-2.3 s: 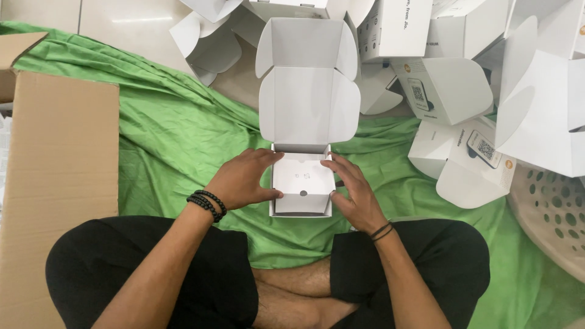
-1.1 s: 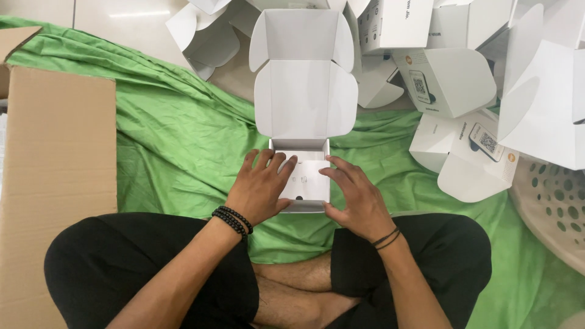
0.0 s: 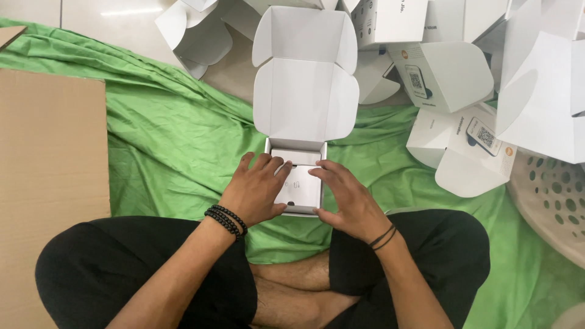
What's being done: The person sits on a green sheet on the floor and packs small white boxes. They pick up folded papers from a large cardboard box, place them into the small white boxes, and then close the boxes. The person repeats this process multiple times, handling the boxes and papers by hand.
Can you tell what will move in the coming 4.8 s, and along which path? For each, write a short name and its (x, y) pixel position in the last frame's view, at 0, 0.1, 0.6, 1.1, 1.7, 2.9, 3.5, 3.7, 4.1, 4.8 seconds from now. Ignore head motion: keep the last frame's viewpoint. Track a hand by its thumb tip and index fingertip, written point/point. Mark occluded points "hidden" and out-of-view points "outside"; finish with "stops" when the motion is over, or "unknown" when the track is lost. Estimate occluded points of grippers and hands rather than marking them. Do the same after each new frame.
white JioVoiceBox box with hinged lid: (298, 139) (297, 140) (297, 141) (296, 142) (300, 142) (299, 141) (296, 137) (296, 149) (301, 175) (293, 173)
white cardboard insert with finger hole: (300, 186) (299, 188) (293, 187) (296, 185) (296, 185) (301, 164) (294, 167) (294, 167) hidden hidden
left hand: (282, 208)/(286, 163) (281, 209)/(287, 164) (266, 205)/(277, 154) (260, 201)/(272, 149) (272, 204)/(278, 155) (280, 179)/(289, 156) (237, 115)/(257, 108) (222, 119)/(259, 131) (257, 137)/(265, 146) (277, 163)/(262, 132)
right hand: (317, 212)/(313, 170) (316, 211)/(311, 171) (317, 211)/(317, 168) (320, 209)/(319, 164) (325, 206)/(326, 160) (318, 207)/(322, 157) (363, 139)/(349, 115) (364, 155)/(340, 152) (354, 161)/(336, 158) (328, 171)/(327, 151)

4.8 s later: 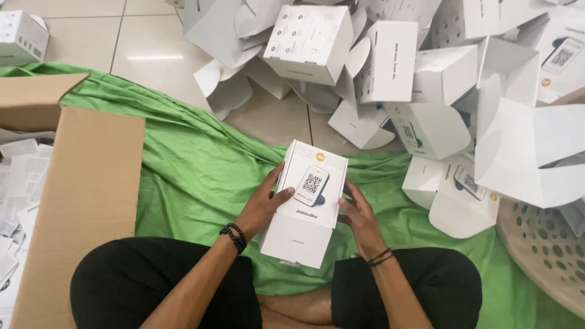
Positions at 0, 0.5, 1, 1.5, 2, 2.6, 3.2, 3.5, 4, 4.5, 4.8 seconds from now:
white JioVoiceBox box with hinged lid: (306, 201) (280, 178) (255, 176) hidden hidden hidden hidden hidden outside stops
white JioVoiceBox box with hinged lid: (238, 86) (238, 86) (238, 86) (238, 86) (238, 86) (238, 86) (238, 86) (238, 86) (249, 84) (247, 74) (242, 67)
left hand: (293, 191)/(281, 162) (243, 160)/(235, 148) (171, 136)/(147, 115) (126, 168)/(95, 152) (186, 153)/(174, 135) (257, 166)/(242, 147) (258, 145)/(243, 127) (239, 113)/(220, 97) (238, 114)/(221, 110) (212, 83)/(211, 89) (216, 48)/(211, 59)
right hand: (339, 201)/(338, 183) (305, 169)/(303, 146) (266, 137)/(254, 127) outside outside (310, 147)/(306, 140) (330, 182)/(326, 179) (324, 183)/(320, 179) (316, 187)/(316, 183) stops

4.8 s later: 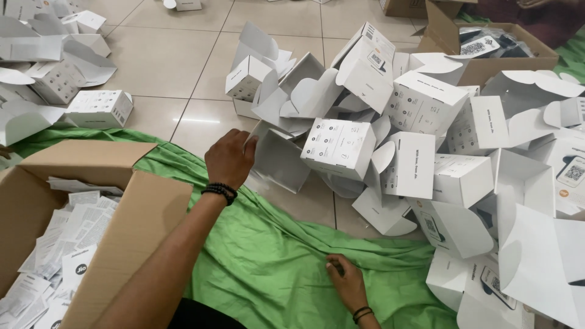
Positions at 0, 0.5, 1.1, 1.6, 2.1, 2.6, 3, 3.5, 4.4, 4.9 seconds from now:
white JioVoiceBox box with hinged lid: (274, 159) (277, 204) (336, 245) (335, 248) (336, 250) (334, 248) (340, 245) stops
folded Jio warranty leaflet: (79, 267) (79, 267) (79, 267) (79, 267) (79, 267) (79, 267) (79, 267) (79, 267) (79, 267) (92, 263)
left hand: (254, 137)/(248, 144) (289, 148)/(280, 150) (333, 200)/(335, 171) (317, 235)/(310, 201) (312, 264)/(305, 242) (314, 263)/(306, 240) (306, 252)/(294, 226) (265, 224)/(253, 201) (147, 189)/(166, 186) (107, 259)/(85, 239)
right hand: (328, 264)/(328, 259) (333, 266)/(340, 246) (348, 277)/(351, 256) (347, 272)/(362, 256) (343, 271)/(358, 246) (342, 273)/(355, 249) (348, 274)/(350, 264) (281, 240)/(282, 230) (263, 198)/(247, 197) (154, 222)/(151, 218)

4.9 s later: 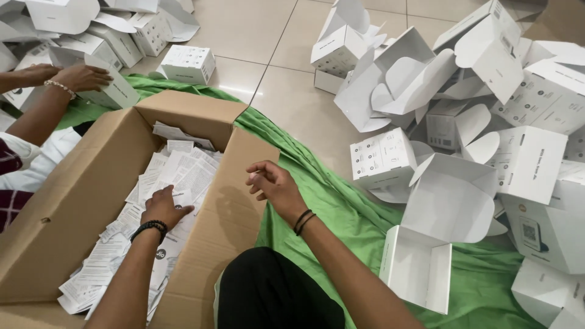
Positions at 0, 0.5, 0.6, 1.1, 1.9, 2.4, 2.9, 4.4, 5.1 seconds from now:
folded Jio warranty leaflet: (179, 205) (158, 169) (164, 153) (250, 164) (237, 160) (245, 171) (249, 176) (205, 189) (226, 195)
folded Jio warranty leaflet: hidden hidden hidden hidden (198, 154) (165, 205) (161, 206) (161, 206) hidden
folded Jio warranty leaflet: (163, 254) (163, 254) (163, 254) (163, 254) (163, 254) (163, 254) (163, 254) (172, 187) (162, 202)
left hand: (191, 204)/(172, 183) (172, 175)/(155, 165) (181, 162)/(165, 149) (193, 180)/(185, 171) (190, 157)/(192, 152) (156, 219)/(150, 209) (153, 238)/(151, 230) (161, 167)/(168, 155) (129, 229)/(124, 219)
right hand: (255, 177)/(250, 173) (243, 185)/(240, 182) (235, 184)/(237, 174) (253, 173)/(253, 162) (238, 171)/(240, 156) (245, 176)/(245, 169) (249, 181)/(249, 175) (211, 183)/(208, 174) (230, 189)/(226, 182)

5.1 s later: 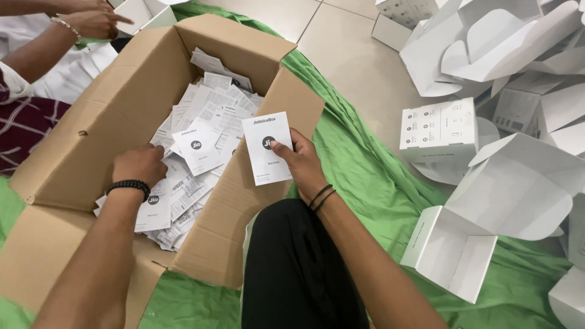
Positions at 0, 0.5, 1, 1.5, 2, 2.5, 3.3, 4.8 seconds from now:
folded Jio warranty leaflet: (269, 148) (264, 141) (258, 131) (282, 135) (299, 138) (286, 141) (260, 126) (394, 180)
folded Jio warranty leaflet: hidden (176, 122) (210, 123) (199, 134) (190, 110) hidden hidden hidden
left hand: (164, 166)/(159, 155) (156, 110)/(155, 106) (189, 122)/(193, 125) (194, 149)/(187, 131) (187, 126)/(183, 117) (191, 139)/(182, 119) (221, 107)/(227, 108) (393, 188)/(396, 175)
right hand: (273, 142)/(269, 134) (268, 136)/(266, 127) (262, 127)/(257, 117) (284, 132)/(284, 123) (302, 134)/(300, 127) (288, 136)/(287, 128) (259, 126)/(268, 109) (417, 181)/(413, 165)

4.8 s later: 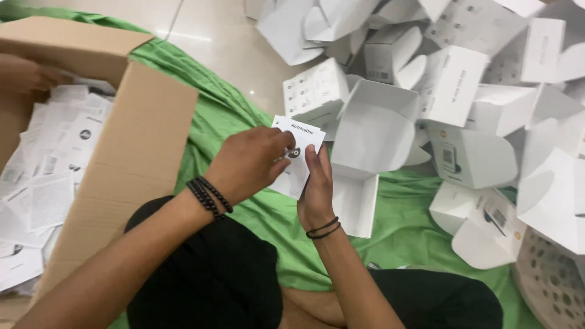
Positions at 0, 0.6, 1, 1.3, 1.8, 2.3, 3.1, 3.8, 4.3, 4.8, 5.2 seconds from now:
folded Jio warranty leaflet: (296, 155) (369, 216) (369, 216) (369, 216) (369, 216) (369, 216) (369, 216) (369, 216) (369, 216) (369, 216) hidden
small folded white cardboard insert: hidden hidden hidden hidden outside outside (354, 203) stops
white cardboard insert with finger hole: hidden outside outside outside outside outside outside outside outside outside (482, 267)
left hand: (286, 162)/(285, 150) (497, 230)/(494, 218) outside outside outside outside (352, 194)/(366, 179) (504, 281)/(512, 268) (562, 312)/(575, 298) (578, 308)/(579, 284) (447, 209)/(435, 191)
right hand: (309, 150)/(304, 137) (434, 210)/(440, 201) outside outside outside outside (433, 228)/(430, 217) (530, 262)/(525, 256) outside outside (523, 287)/(505, 260)

